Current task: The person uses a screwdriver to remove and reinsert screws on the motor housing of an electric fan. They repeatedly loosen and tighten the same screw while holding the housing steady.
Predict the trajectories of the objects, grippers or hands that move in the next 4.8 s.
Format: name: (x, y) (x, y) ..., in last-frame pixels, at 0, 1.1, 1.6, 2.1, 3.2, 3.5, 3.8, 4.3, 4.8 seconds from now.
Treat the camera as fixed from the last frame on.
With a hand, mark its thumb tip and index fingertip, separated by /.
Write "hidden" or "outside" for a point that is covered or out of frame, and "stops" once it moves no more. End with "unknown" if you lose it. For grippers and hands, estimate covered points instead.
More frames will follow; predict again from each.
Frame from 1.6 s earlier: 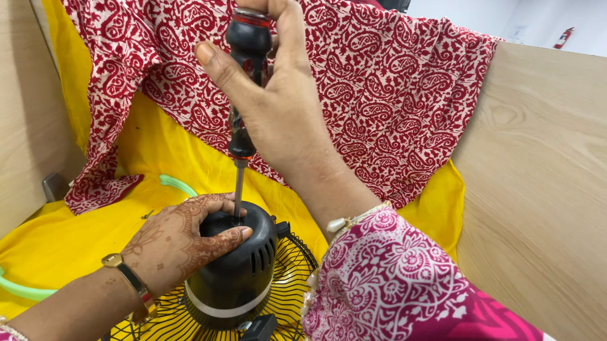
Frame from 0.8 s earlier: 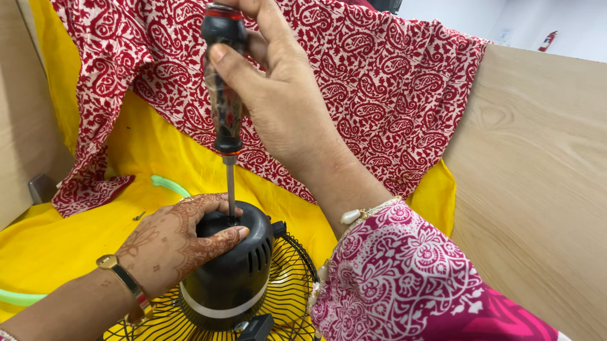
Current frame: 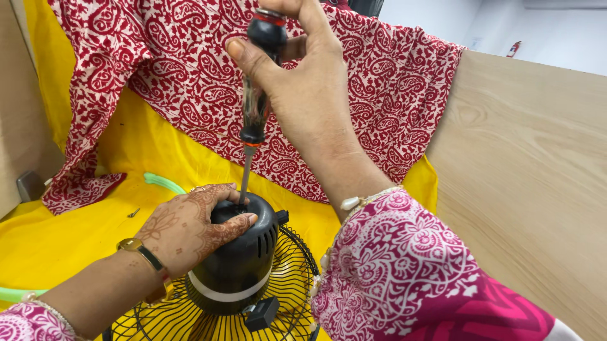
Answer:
black and red screwdriver: (254, 114) (247, 113) (242, 113) (242, 113) (245, 114) (246, 113) (245, 116) (254, 116) (250, 116)
right hand: (237, 52)/(263, 17) (225, 65)/(245, 4) (225, 58)/outside (228, 58)/outside (234, 64)/outside (224, 62)/outside (229, 59)/outside (247, 53)/(260, 8) (227, 56)/(251, 5)

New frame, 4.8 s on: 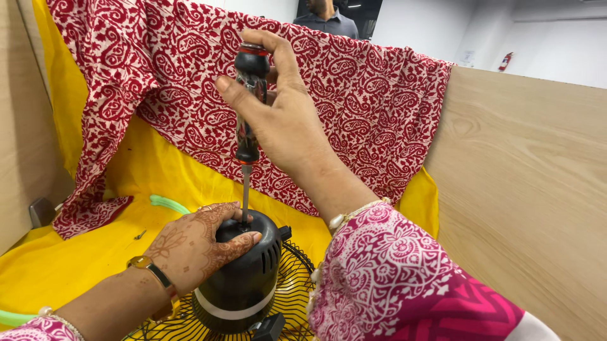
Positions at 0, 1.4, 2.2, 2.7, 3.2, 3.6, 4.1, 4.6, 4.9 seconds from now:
black and red screwdriver: (248, 136) (248, 133) (257, 137) (263, 126) (336, 199) (352, 283) (371, 323) (365, 320) (359, 319)
left hand: (261, 237)/(244, 216) (257, 238)/(239, 214) (258, 239)/(241, 215) (253, 233)/(240, 215) (240, 252)/(238, 207) outside/(324, 318) outside outside outside
right hand: (224, 84)/(245, 37) (236, 94)/(240, 34) (230, 89)/(267, 44) (252, 65)/(286, 42) (344, 138)/(359, 121) (348, 222)/(355, 211) (362, 267)/(370, 257) (352, 277)/(360, 265) (348, 285)/(358, 261)

